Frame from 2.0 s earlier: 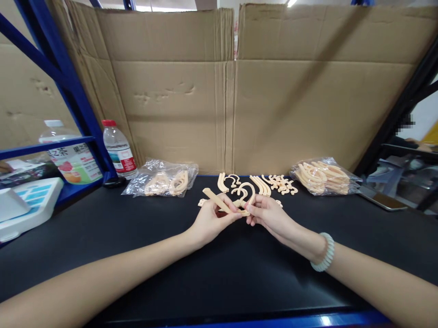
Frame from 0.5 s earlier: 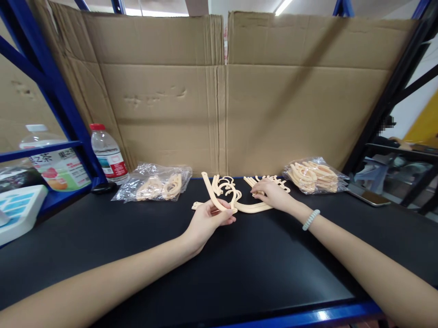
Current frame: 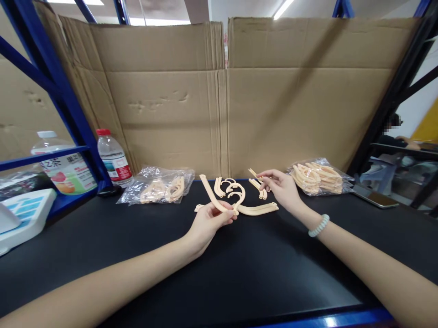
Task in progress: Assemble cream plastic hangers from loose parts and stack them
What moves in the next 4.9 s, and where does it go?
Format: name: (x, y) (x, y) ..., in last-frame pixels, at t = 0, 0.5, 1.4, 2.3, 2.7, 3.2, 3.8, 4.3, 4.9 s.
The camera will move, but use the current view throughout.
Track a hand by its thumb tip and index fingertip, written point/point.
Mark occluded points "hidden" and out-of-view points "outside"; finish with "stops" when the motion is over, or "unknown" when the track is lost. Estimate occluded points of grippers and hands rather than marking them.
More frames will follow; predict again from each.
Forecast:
cream plastic hanger arm: (215, 200) (210, 199) (212, 199) (214, 200) (210, 201) (212, 199) (208, 195) (218, 220) (219, 216)
cream plastic hanger hook: (242, 191) (239, 191) (232, 199) (237, 199) (233, 200) (233, 194) (232, 181) (236, 199) (237, 196)
cream plastic hanger arm: (259, 179) (249, 184) (247, 195) (244, 200) (240, 199) (246, 191) (253, 202) (255, 220) (256, 217)
left hand: (238, 212)/(233, 209) (235, 213)/(228, 205) (235, 218)/(225, 208) (235, 219)/(226, 210) (233, 220)/(224, 211) (235, 215)/(226, 208) (202, 193)/(201, 190) (205, 218)/(205, 215) (206, 215)/(208, 211)
right hand: (261, 177)/(258, 177) (254, 191)/(256, 180) (237, 215)/(234, 208) (237, 219)/(235, 212) (234, 219)/(235, 215) (237, 211)/(241, 205) (263, 201)/(268, 198) (269, 218)/(272, 213) (272, 212)/(273, 210)

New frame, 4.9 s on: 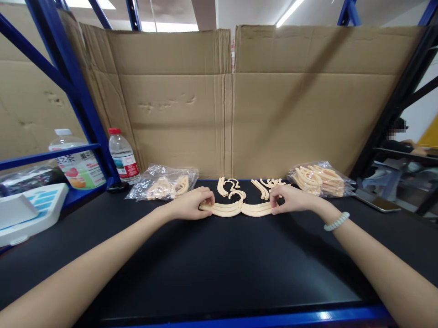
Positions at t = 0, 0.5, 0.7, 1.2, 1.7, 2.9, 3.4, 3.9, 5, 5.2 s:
left hand: (210, 212)/(212, 208) (247, 253)/(252, 254) (245, 252)/(251, 252) (245, 252)/(249, 252) (245, 246)/(247, 242) (245, 246)/(245, 247) (244, 249)/(232, 260) (242, 249)/(233, 259) (232, 215)/(226, 224) (213, 189)/(218, 186)
right hand: (273, 211)/(275, 209) (259, 244)/(259, 239) (261, 256)/(257, 251) (273, 249)/(266, 245) (276, 250)/(269, 245) (257, 240)/(256, 241) (252, 254)/(257, 255) (254, 253)/(260, 255) (249, 226)/(243, 235) (246, 194)/(242, 198)

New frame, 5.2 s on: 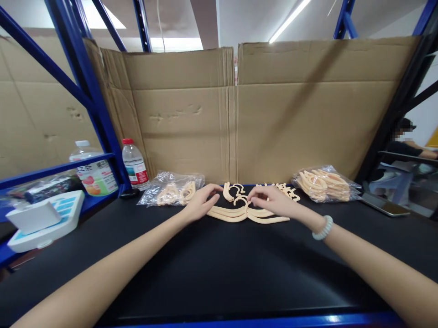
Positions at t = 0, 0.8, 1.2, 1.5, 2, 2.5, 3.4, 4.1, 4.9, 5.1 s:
cream plastic hanger arm: (225, 191) (221, 192) (217, 194) (217, 194) (235, 197) (223, 203) (226, 214) (228, 213) (227, 206) (226, 205)
cream plastic hanger hook: (237, 187) (238, 188) (242, 182) (249, 183) (253, 189) (259, 186) (254, 197) (257, 198) (244, 200) (244, 200)
left hand: (220, 194)/(225, 191) (220, 198)/(227, 201) (213, 201)/(219, 204) (215, 200)/(218, 204) (237, 203)/(237, 200) (241, 213)/(233, 211) (243, 217)/(232, 223) (247, 221)/(236, 225) (250, 219)/(241, 214) (250, 218)/(241, 214)
right hand: (252, 199)/(248, 203) (242, 194)/(240, 194) (245, 181)/(245, 183) (258, 182)/(259, 183) (258, 192)/(255, 196) (252, 206)/(254, 201) (248, 213)/(252, 213) (248, 215)/(253, 213) (251, 204)/(250, 204) (266, 191)/(264, 192)

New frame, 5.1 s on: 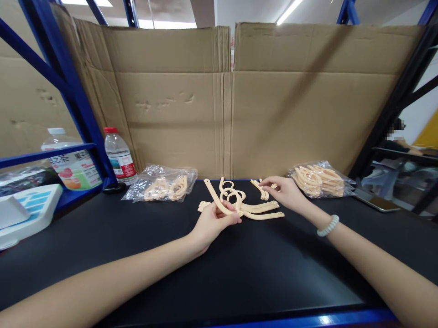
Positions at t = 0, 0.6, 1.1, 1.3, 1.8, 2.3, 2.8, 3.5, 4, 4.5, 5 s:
cream plastic hanger hook: (238, 196) (244, 192) (245, 191) (245, 191) (243, 191) (240, 191) (241, 195) (241, 195) (241, 196) (239, 197) (231, 188)
cream plastic hanger arm: (260, 189) (260, 186) (259, 186) (261, 186) (255, 179) (256, 176) (259, 187) (251, 194) (249, 195) (247, 193) (260, 193)
left hand: (243, 216)/(234, 211) (242, 214)/(236, 209) (241, 213)/(234, 209) (240, 213)/(234, 209) (239, 212)/(233, 208) (239, 210)/(230, 203) (239, 213)/(227, 203) (242, 216)/(231, 208) (242, 216)/(230, 207) (241, 216)/(229, 208) (236, 208)/(225, 203)
right hand: (261, 187)/(259, 187) (265, 195)/(259, 200) (267, 196)/(259, 198) (264, 195)/(258, 199) (264, 179)/(263, 177) (262, 189)/(263, 176) (247, 205)/(247, 197) (243, 212)/(242, 207) (241, 214)/(241, 208) (241, 216)/(242, 210) (250, 204)/(253, 196)

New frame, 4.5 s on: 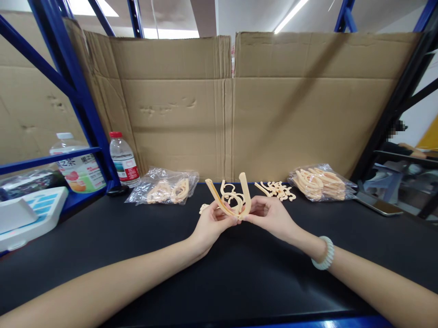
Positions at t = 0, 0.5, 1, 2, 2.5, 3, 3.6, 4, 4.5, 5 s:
cream plastic hanger arm: (220, 200) (215, 198) (213, 186) (223, 225) (223, 222) (229, 223) (206, 217) (205, 218) (204, 215) (204, 214)
cream plastic hanger hook: (240, 200) (232, 191) (245, 178) (248, 205) (241, 200) stops
cream plastic hanger arm: (247, 196) (259, 196) (258, 200) (259, 227) (259, 223) (259, 224) (259, 226) (254, 222) stops
left hand: (242, 219)/(230, 211) (237, 211)/(226, 206) (211, 184)/(207, 181) (209, 225)/(207, 223) (208, 222)/(207, 219) (219, 226)/(224, 224) (232, 229)/(239, 230) (233, 230)/(240, 230) stops
right hand: (242, 219)/(243, 213) (251, 207)/(253, 199) (263, 205)/(264, 203) (274, 227)/(276, 223) (275, 220)/(277, 216) (275, 220)/(271, 215) (256, 219)/(250, 216) (253, 222)/(240, 212) (254, 224)/(248, 209) (256, 225)/(249, 211)

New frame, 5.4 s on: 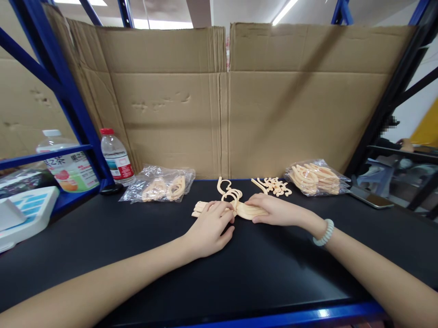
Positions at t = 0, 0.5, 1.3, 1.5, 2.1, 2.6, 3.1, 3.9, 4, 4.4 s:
cream plastic hanger arm: (198, 215) (199, 220) (215, 221) (215, 221) (215, 221) (215, 221) hidden hidden hidden hidden
cream plastic hanger arm: (219, 186) (219, 186) (219, 186) (219, 186) (216, 184) (212, 187) (216, 212) (218, 218) (218, 217) (214, 211)
cream plastic hanger hook: (229, 182) (229, 182) (229, 182) (229, 182) (230, 182) (246, 181) (246, 191) (248, 195) stops
left hand: (231, 228)/(234, 226) (236, 231)/(238, 234) (211, 186)/(213, 186) (220, 183)/(216, 183) (220, 186)/(216, 183) (224, 197)/(218, 196) (229, 217)/(223, 217) (234, 223)/(228, 223) (235, 223)/(228, 223) (234, 217)/(228, 216)
right hand: (252, 221)/(245, 208) (255, 201)/(248, 194) (256, 180)/(253, 184) (239, 180)/(239, 183) (226, 178)/(229, 181) (244, 199)/(247, 197) (243, 209)/(242, 215) (240, 213)/(247, 217) stops

